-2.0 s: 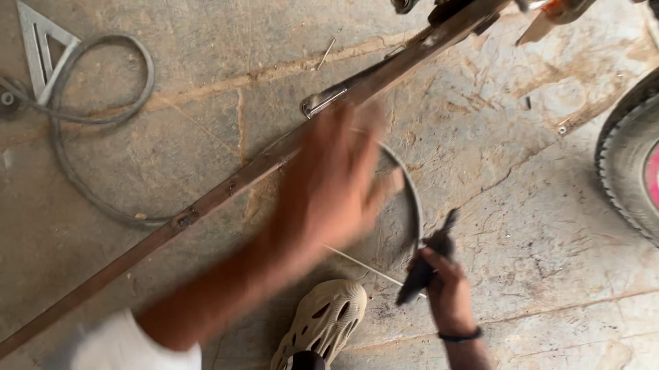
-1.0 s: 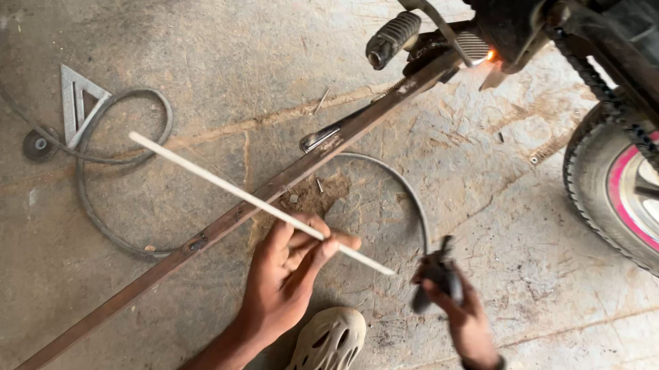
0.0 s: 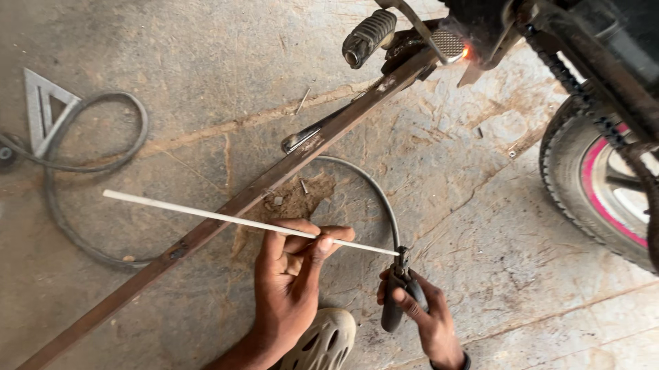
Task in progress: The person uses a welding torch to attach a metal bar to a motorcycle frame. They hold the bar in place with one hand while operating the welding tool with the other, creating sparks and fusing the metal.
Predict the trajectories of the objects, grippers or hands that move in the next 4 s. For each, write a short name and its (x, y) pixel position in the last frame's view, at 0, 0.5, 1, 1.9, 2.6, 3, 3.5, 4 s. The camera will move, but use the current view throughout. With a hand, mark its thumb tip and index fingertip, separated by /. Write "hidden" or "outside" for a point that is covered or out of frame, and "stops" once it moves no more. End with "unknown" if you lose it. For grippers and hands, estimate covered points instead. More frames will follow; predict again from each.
black electrode holder with cable: (399, 290) (429, 303) (434, 302) (457, 320) (431, 287) (433, 283) stops
thin welding rod: (251, 223) (291, 192) (320, 175) (454, 202) (449, 164) stops
left hand: (322, 238)/(318, 231) (330, 216)/(328, 206) (338, 204)/(341, 186) (302, 188)/(270, 142) (286, 173)/(279, 141) stops
right hand: (395, 289)/(386, 279) (427, 279)/(401, 282) (423, 288)/(439, 277) (444, 298)/(470, 284) (389, 284)/(448, 275) (389, 282)/(450, 274) (389, 279)/(454, 271) (389, 276)/(452, 270)

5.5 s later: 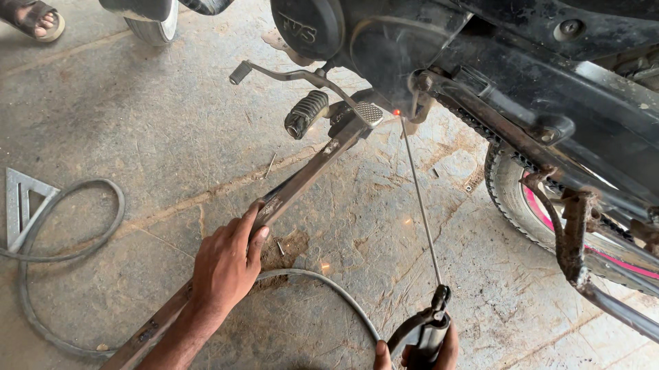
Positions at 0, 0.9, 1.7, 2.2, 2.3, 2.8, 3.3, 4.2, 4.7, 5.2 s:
black electrode holder with cable: (429, 329) (431, 329) (484, 324) (409, 328) (410, 332) (403, 327) stops
thin welding rod: (420, 201) (424, 201) (457, 199) (411, 195) (411, 196) (401, 204) stops
right hand: (384, 334)/(448, 318) (392, 333)/(451, 317) (477, 326)/(472, 298) (383, 343)/(428, 310) (384, 340)/(435, 311) (379, 340)/(427, 306) (378, 335)/(424, 301) (379, 335)/(429, 304) (378, 331)/(426, 298) (379, 334)/(430, 303)

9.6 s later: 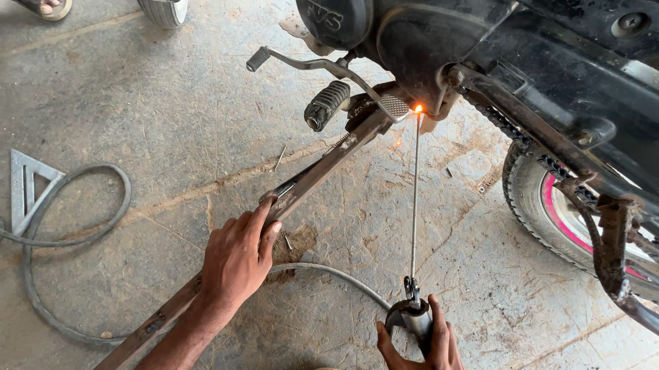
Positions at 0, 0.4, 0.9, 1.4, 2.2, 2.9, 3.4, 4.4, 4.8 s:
black electrode holder with cable: (414, 316) (495, 321) (447, 325) (456, 326) (420, 318) (488, 322) (427, 329) (483, 322) (429, 326)
thin welding rod: (416, 195) (472, 193) (460, 194) (446, 195) (418, 195) (470, 192) (423, 200) (466, 195) (432, 190)
right hand: (385, 326)/(439, 294) (477, 324)/(490, 299) (437, 331)/(453, 303) (426, 328)/(453, 306) (393, 326)/(441, 302) (495, 307)/(470, 291) (392, 330)/(447, 310) (484, 324)/(468, 297) (399, 328)/(450, 306)

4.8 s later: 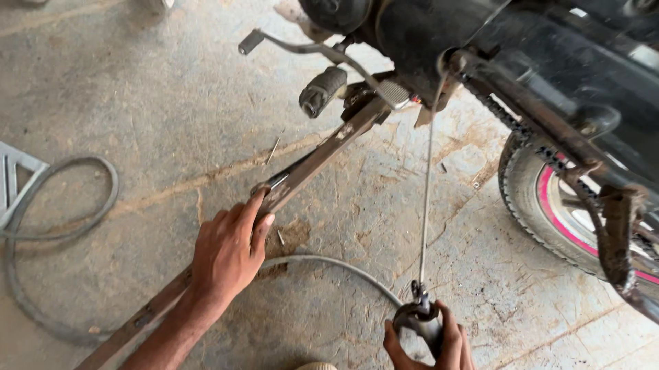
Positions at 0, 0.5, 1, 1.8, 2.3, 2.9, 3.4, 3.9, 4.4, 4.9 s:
thin welding rod: (427, 184) (417, 191) (414, 191) (418, 193) (416, 190) stops
right hand: (392, 321)/(442, 300) (390, 321)/(438, 299) (388, 321)/(435, 297) (388, 319)/(437, 294) (389, 319)/(440, 295) (388, 318)/(438, 294) (388, 319)/(440, 294) (387, 315)/(434, 289) (388, 315)/(442, 290) (388, 314)/(442, 288)

